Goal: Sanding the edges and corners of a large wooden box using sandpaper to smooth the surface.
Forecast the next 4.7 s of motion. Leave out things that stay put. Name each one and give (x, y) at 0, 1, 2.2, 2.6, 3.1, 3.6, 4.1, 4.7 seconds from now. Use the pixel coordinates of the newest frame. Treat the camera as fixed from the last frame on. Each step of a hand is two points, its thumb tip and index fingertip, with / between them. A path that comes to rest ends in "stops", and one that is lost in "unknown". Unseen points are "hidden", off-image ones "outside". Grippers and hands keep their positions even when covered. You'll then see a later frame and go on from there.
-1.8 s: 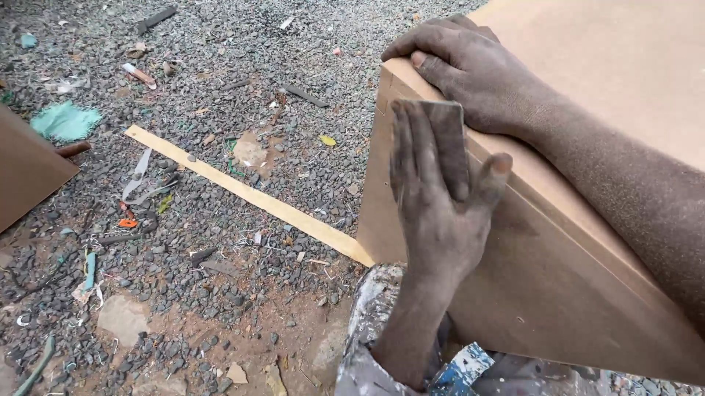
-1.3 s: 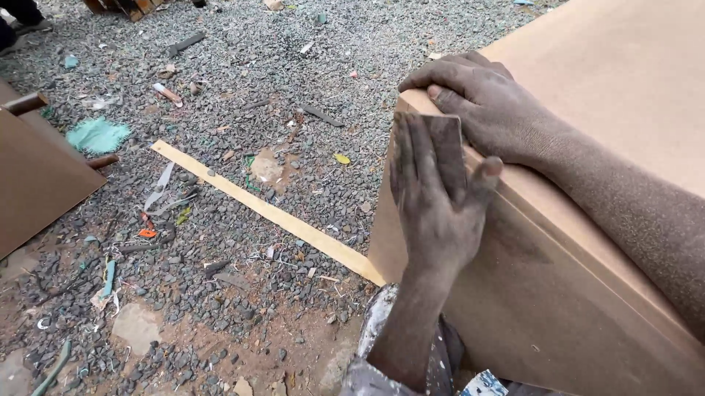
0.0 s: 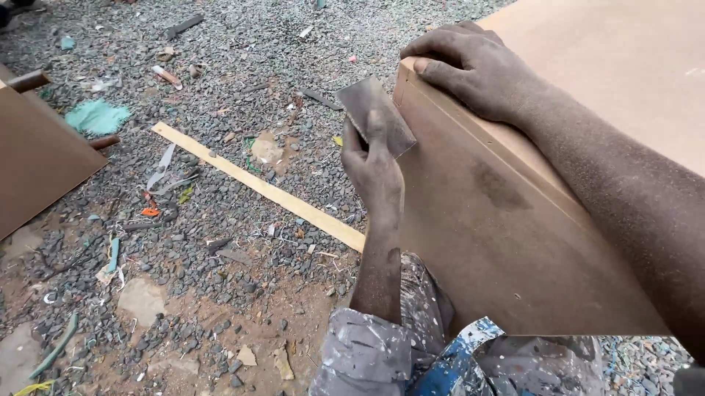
folded piece of sandpaper: (376, 117) (461, 176) (428, 147) (420, 126) (471, 173) (434, 156) (427, 129) (456, 152)
left hand: (385, 114)/(372, 103) (469, 151)/(421, 139) (429, 112)/(392, 130) (425, 112)/(391, 136) (459, 134)/(417, 155) (412, 135)/(402, 125) (413, 101)/(384, 114) (450, 116)/(413, 129)
right hand: (423, 60)/(409, 54) (460, 106)/(436, 71) (466, 78)/(428, 71) (466, 79)/(433, 74) (451, 82)/(429, 67) (455, 83)/(431, 67) (448, 87)/(431, 67) (454, 79)/(434, 60)

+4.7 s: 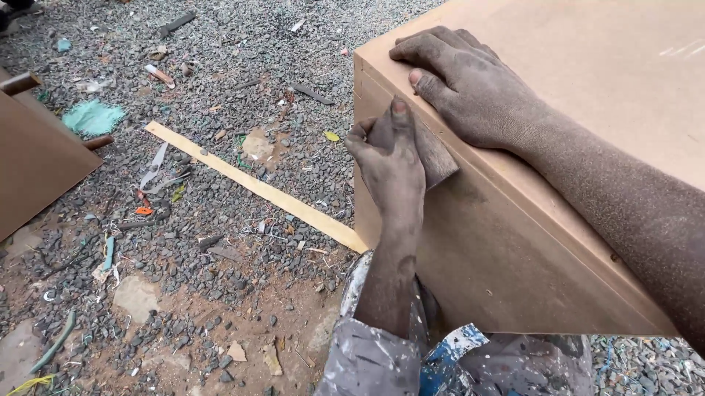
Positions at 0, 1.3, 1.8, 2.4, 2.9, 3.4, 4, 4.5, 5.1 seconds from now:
folded piece of sandpaper: (422, 148) (418, 160) (451, 192) (398, 144) (434, 174) (396, 123) (358, 131) (385, 129) (387, 131)
left hand: (411, 111)/(384, 125) (404, 117)/(379, 131) (424, 141)/(398, 151) (382, 109)/(364, 125) (411, 121)/(386, 136) (383, 82)/(365, 94) (341, 100)/(326, 105) (370, 90)/(357, 87) (373, 92)/(363, 86)
right hand: (418, 75)/(402, 55) (424, 83)/(405, 68) (429, 78)/(409, 63) (416, 86)/(402, 66) (405, 77)/(402, 55) (413, 81)/(403, 57) (410, 123)/(404, 70) (430, 159)/(408, 84) (440, 126)/(409, 74)

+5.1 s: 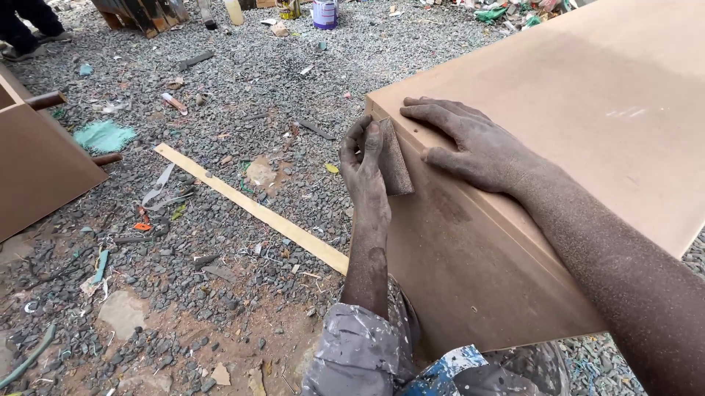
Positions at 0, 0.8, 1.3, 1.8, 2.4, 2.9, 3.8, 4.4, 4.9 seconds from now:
folded piece of sandpaper: (388, 157) (462, 234) (410, 176) (458, 228) (426, 195) (377, 144) (421, 186) (377, 134) (414, 176)
left hand: (378, 124)/(369, 119) (445, 179)/(402, 182) (390, 157)/(381, 163) (440, 191)/(410, 197) (404, 153)/(380, 163) (364, 125)/(351, 140) (394, 146)/(380, 160) (363, 115)/(350, 130) (394, 147)/(377, 157)
right hand: (433, 155)/(409, 111) (435, 120)/(411, 117) (427, 136)/(409, 121) (425, 147)/(407, 122) (432, 142)/(406, 122) (403, 130)/(391, 110) (403, 118)/(387, 99) (401, 122)/(388, 104) (405, 123)/(389, 106)

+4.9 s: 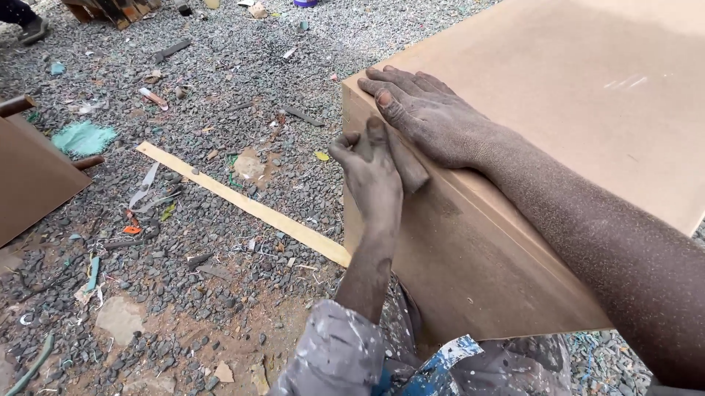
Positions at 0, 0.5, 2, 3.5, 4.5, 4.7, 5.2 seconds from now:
folded piece of sandpaper: (400, 160) (401, 169) (371, 85) (473, 166) (405, 240) (423, 243) (426, 207)
left hand: (375, 130)/(359, 142) (370, 127)/(354, 139) (341, 84)/(355, 83) (410, 116)/(415, 117) (384, 231)/(387, 219) (402, 234)/(401, 222) (422, 182)/(402, 168)
right hand: (384, 104)/(367, 85) (387, 97)/(364, 88) (426, 104)/(391, 89) (431, 120)/(401, 103) (480, 233)/(445, 153) (478, 243)/(470, 161) (454, 195)/(448, 136)

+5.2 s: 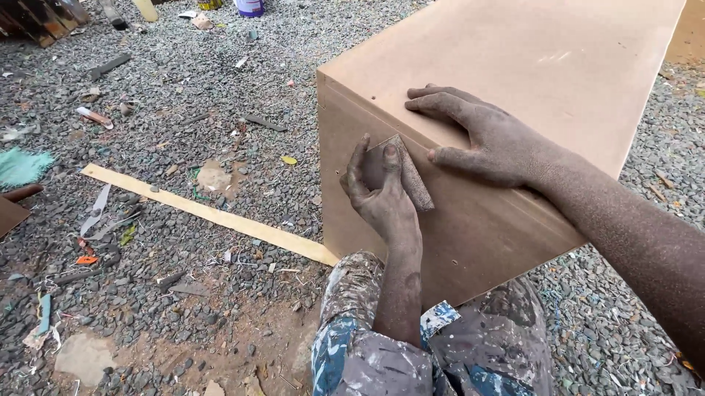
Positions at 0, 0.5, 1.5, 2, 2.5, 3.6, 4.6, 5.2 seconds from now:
folded piece of sandpaper: (402, 176) (406, 158) (404, 162) (449, 196) (392, 153) (396, 148) (438, 183) (456, 202)
left hand: (396, 152)/(375, 142) (394, 127)/(389, 136) (399, 136)/(392, 144) (426, 158)/(415, 161) (386, 126)/(379, 130) (388, 133)/(381, 137) (434, 157)/(427, 161) (459, 175)/(448, 181)
right hand: (428, 158)/(416, 106) (432, 123)/(405, 95) (427, 123)/(402, 99) (427, 116)/(403, 91) (428, 119)/(405, 94) (427, 118)/(403, 95) (503, 157)/(472, 136) (499, 153)/(469, 129)

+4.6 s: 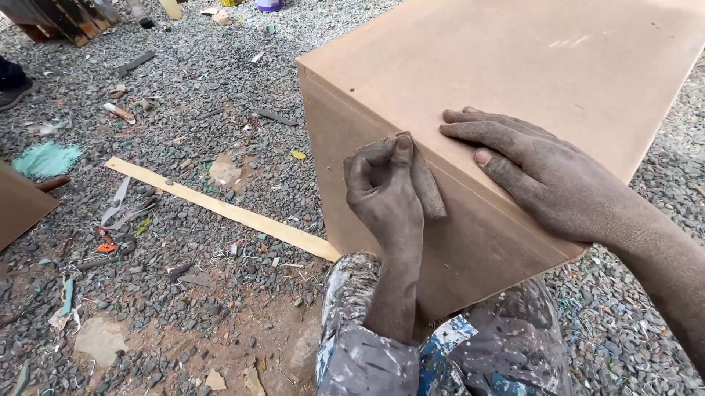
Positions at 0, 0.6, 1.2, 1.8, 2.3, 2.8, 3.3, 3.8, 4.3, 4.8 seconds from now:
folded piece of sandpaper: (416, 178) (435, 198) (511, 247) (289, 285) (318, 245) (317, 197) (318, 114) (335, 108) (316, 87) (327, 109)
left hand: (412, 150)/(406, 155) (438, 170)/(428, 176) (492, 205)/(477, 201) (263, 269)/(269, 265) (299, 239)/(291, 225) (296, 196)/(297, 188) (294, 109)/(296, 90) (308, 75)/(289, 84) (298, 64)/(280, 82) (305, 71)/(290, 92)
right hand: (480, 151)/(452, 129) (475, 147)/(449, 122) (480, 135)/(454, 110) (441, 171)/(438, 99) (349, 99)/(350, 50) (320, 85)/(309, 53) (313, 50)/(305, 41) (306, 37)/(305, 41) (311, 45)/(311, 49) (305, 37)/(303, 42)

